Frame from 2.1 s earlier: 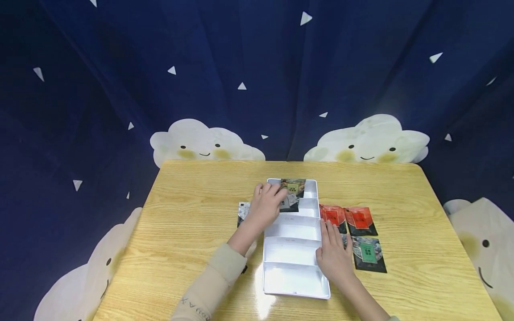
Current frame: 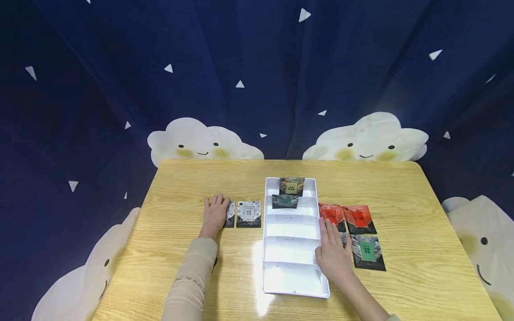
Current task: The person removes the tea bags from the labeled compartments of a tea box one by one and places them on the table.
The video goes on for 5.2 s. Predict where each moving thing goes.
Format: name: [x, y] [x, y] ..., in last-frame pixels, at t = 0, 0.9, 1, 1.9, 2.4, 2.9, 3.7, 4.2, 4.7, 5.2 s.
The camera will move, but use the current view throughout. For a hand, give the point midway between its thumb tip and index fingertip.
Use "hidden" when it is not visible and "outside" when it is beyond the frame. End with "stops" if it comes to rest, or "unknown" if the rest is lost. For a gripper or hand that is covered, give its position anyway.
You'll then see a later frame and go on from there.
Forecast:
green and black tea bag: [285, 202] [285, 202] [285, 202] [291, 202] [292, 203] [292, 204] [277, 190] [250, 209] [253, 238] [251, 246]
left hand: [229, 203] [239, 193] [244, 191] [292, 195] [297, 197] [295, 198] [275, 186] [250, 202] [256, 225] [256, 230]

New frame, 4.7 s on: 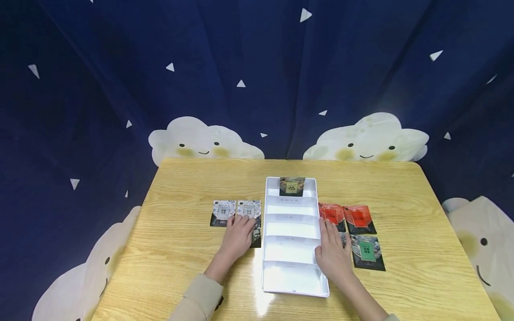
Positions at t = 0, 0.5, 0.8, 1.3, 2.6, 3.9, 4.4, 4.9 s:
yellow and black tea bag: [292, 186] [292, 186] [292, 186] [292, 186] [292, 186] [297, 189] [294, 183] [272, 187]
left hand: [256, 224] [256, 229] [255, 231] [256, 230] [285, 179] [298, 184] [294, 179] [269, 183]

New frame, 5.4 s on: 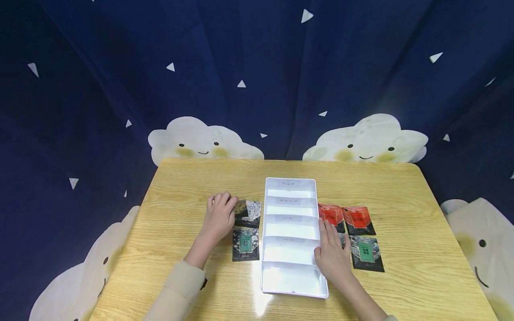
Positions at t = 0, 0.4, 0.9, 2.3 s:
yellow and black tea bag: [239, 210] [224, 229] [218, 244] hidden
left hand: [238, 204] [225, 221] [221, 230] unknown

